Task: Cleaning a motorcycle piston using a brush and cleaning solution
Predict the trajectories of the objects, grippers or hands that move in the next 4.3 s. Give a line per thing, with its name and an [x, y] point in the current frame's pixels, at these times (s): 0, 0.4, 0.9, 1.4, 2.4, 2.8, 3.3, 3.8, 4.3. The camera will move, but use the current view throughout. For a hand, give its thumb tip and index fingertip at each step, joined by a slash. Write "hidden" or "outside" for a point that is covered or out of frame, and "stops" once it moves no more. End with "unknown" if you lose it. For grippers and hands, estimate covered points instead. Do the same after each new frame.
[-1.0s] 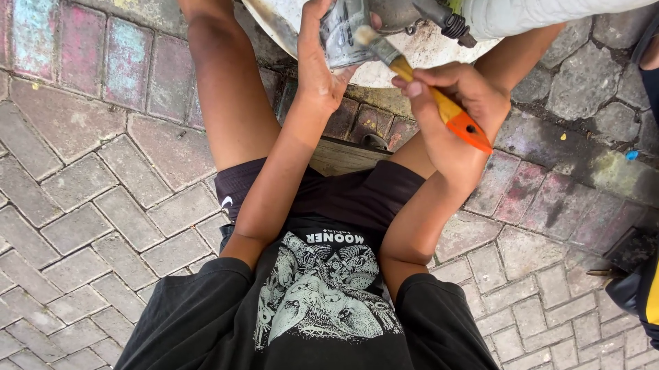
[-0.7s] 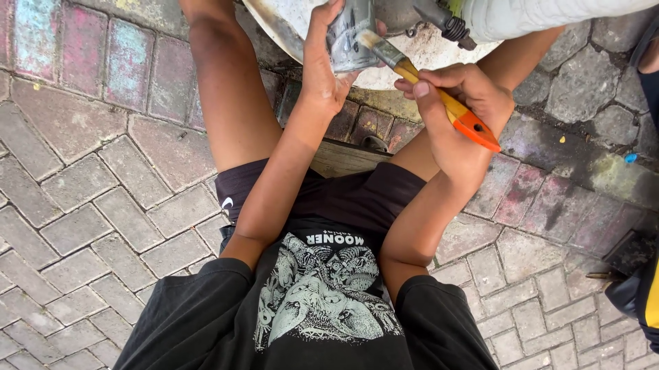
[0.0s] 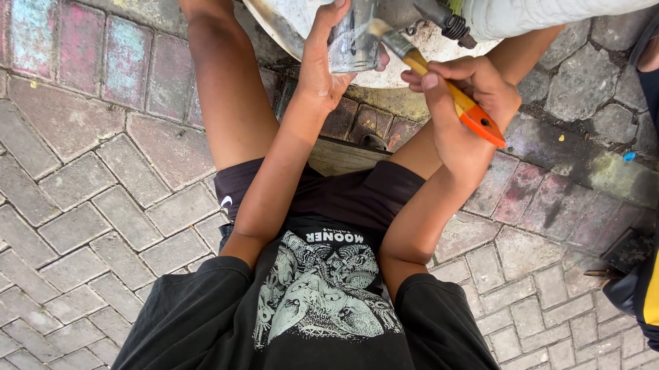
silver metal piston: [352, 36] [360, 46] [359, 48] [365, 50] [360, 46] [361, 49] [365, 54] [368, 59] [363, 67]
paintbrush with yellow and orange handle: [439, 84] [450, 85] [450, 89] [455, 86] [448, 101] [453, 90] [449, 92] [459, 107] [470, 108]
left hand: [344, 9]/[370, 14] [353, 15]/[382, 14] [353, 17]/[382, 15] [358, 21]/[385, 16] [352, 16]/[379, 12] [356, 20]/[384, 14] [362, 23]/[392, 24] [366, 26]/[396, 25] [351, 26]/[402, 40]
right hand: [426, 74]/[431, 77] [438, 69]/[440, 73] [443, 76]/[447, 78] [448, 73]/[452, 77] [437, 90]/[443, 93] [446, 82]/[449, 83] [447, 85]/[442, 93] [447, 85]/[445, 87] [466, 84]/[458, 92]

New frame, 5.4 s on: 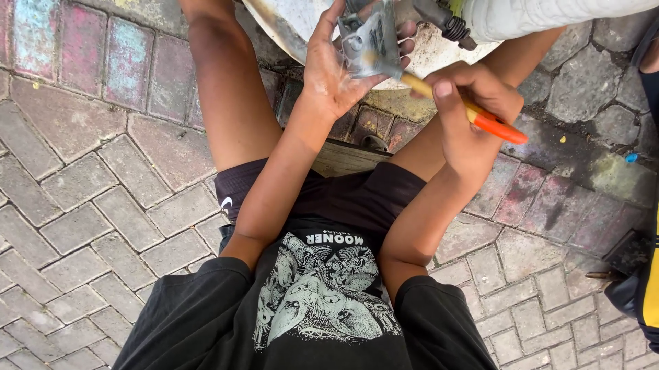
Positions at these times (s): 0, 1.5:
silver metal piston: [369, 40] [374, 55]
paintbrush with yellow and orange handle: [445, 98] [440, 77]
left hand: outside/[394, 7] [357, 15]/[370, 18]
right hand: [440, 73]/[432, 79] [453, 70]/[429, 70]

